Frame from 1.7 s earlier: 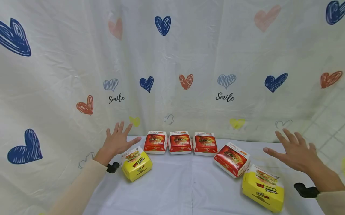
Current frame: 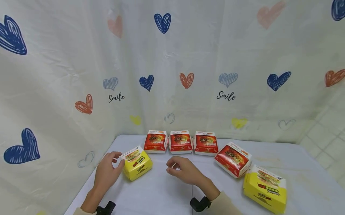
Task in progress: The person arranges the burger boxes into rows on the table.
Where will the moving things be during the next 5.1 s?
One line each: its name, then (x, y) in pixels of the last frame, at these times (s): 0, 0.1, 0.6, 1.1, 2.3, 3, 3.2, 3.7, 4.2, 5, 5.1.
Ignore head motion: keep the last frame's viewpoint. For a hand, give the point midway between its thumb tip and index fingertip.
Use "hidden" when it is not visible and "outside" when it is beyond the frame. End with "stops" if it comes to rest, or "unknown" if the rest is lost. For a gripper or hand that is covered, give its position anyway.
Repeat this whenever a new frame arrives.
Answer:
yellow burger box: (136, 163) (136, 163) (136, 163) (136, 163) (143, 166) (144, 166) (145, 167) (146, 168) (148, 169) (152, 169) (152, 169)
left hand: (127, 158) (126, 159) (127, 160) (129, 162) (137, 163) (141, 160) (142, 160) (144, 160) (147, 160) (150, 159) (151, 159)
right hand: (171, 169) (168, 168) (159, 167) (154, 170) (158, 168) (160, 164) (160, 165) (162, 166) (165, 166) (168, 161) (169, 161)

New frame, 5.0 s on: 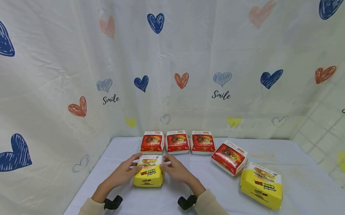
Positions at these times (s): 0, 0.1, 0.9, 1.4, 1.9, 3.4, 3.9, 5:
left hand: (147, 160) (148, 161) (147, 166) (142, 166) (140, 161) (141, 165) (142, 166) (139, 161)
right hand: (165, 162) (166, 161) (164, 163) (163, 167) (162, 169) (161, 165) (162, 167) (162, 168)

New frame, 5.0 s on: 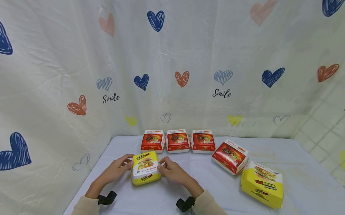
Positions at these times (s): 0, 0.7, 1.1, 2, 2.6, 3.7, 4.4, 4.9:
left hand: (139, 160) (140, 159) (141, 160) (141, 160) (141, 159) (138, 152) (143, 139) (147, 138)
right hand: (162, 167) (162, 166) (162, 166) (162, 167) (163, 167) (167, 158) (161, 143) (159, 136)

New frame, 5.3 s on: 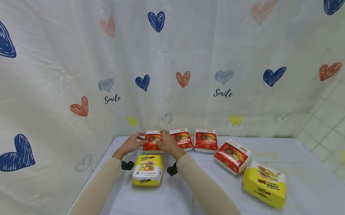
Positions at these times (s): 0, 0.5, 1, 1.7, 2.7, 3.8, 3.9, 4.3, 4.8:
left hand: (151, 139) (150, 140) (150, 140) (148, 141) stops
right hand: (162, 137) (163, 140) (162, 143) (163, 137) (163, 142) (165, 143) stops

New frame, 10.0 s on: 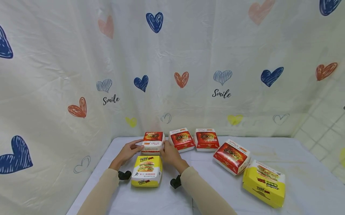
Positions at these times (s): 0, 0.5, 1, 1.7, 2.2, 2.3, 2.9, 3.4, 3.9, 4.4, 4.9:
red and white burger box: (206, 140) (206, 140) (206, 140) (206, 140) (208, 139) (209, 139) (211, 138) (214, 138) stops
left hand: (147, 143) (147, 143) (152, 134) (180, 129) (183, 139) (183, 140) (185, 142) (188, 143) (186, 142) stops
right hand: (166, 148) (166, 149) (178, 141) (195, 134) (194, 137) (194, 138) (198, 141) (202, 143) (204, 143) (203, 140) (200, 142)

